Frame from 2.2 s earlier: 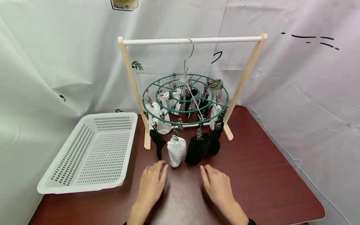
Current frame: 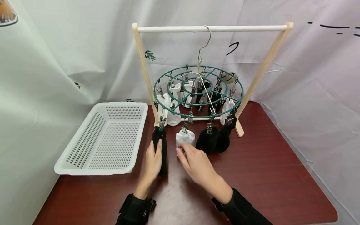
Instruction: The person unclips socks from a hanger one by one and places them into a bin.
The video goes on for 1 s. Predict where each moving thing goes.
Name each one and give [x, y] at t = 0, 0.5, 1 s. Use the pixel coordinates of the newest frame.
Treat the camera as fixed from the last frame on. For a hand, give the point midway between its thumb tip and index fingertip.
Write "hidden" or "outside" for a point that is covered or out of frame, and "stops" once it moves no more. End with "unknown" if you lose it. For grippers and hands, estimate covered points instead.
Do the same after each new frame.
right hand: [177, 151] [164, 118] [165, 121]

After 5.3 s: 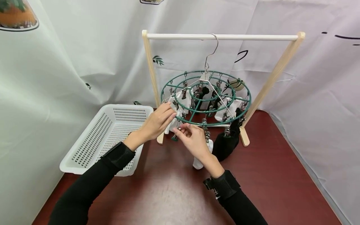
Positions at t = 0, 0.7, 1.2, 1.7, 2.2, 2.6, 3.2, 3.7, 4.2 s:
white sock: [202, 156] [202, 156] [183, 150] [177, 150] [178, 150] [179, 148] [177, 154] [176, 153] [162, 141]
left hand: [176, 115] [170, 113] [177, 112] [181, 118] [178, 122] [178, 145] [178, 148] [176, 146] [161, 134]
right hand: [177, 129] [201, 134] [191, 136] [190, 138] [190, 136] [190, 136] [194, 138] [196, 138] [199, 138]

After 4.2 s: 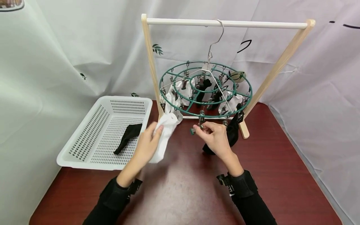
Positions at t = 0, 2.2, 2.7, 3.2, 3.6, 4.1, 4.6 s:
white sock: [164, 136] [131, 133] stops
left hand: [162, 128] [133, 114] [178, 98] [183, 108] [181, 107] [178, 105] [193, 107]
right hand: [202, 132] [200, 131] [200, 133] [199, 135] [215, 132] [215, 126] [213, 128]

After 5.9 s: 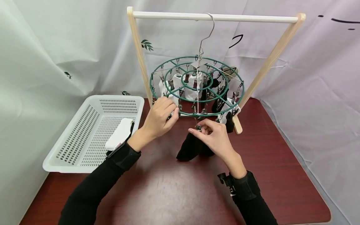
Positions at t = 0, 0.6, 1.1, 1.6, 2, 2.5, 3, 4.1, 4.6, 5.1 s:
black sock: [190, 148] [185, 146] [189, 146] [186, 145] [186, 146] [186, 146] [177, 145] [127, 118] [132, 128] [121, 131]
left hand: [177, 110] [176, 127] [190, 141] [188, 144] [186, 144] [184, 146] [179, 143] [123, 113] [130, 124] unknown
right hand: [195, 131] [193, 130] [195, 129] [197, 129] [200, 133] [205, 132] stops

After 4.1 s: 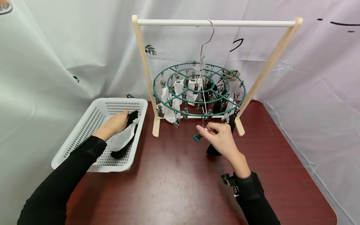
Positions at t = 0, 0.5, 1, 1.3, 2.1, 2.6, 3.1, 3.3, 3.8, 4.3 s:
black sock: [131, 118] [136, 127] [126, 130] stops
black sock: [213, 151] [213, 151] [213, 151] [213, 151] [213, 151] [213, 151] [200, 143] [200, 143] [195, 145] [198, 149]
left hand: [127, 115] [134, 126] unknown
right hand: [206, 134] [206, 134] [204, 134] [204, 134] [202, 135] [219, 124] [209, 128] [206, 127] [201, 129] [201, 133]

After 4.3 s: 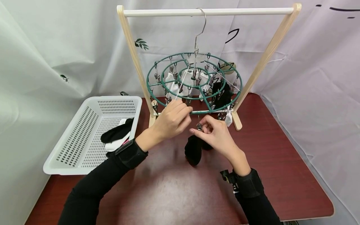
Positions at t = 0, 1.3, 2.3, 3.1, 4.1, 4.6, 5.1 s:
black sock: [193, 149] [187, 149] [186, 145] [148, 129] [125, 131] hidden hidden
left hand: [191, 110] [192, 142] [187, 143] [152, 121] [123, 123] unknown
right hand: [198, 131] [200, 128] [205, 125] [207, 126] stops

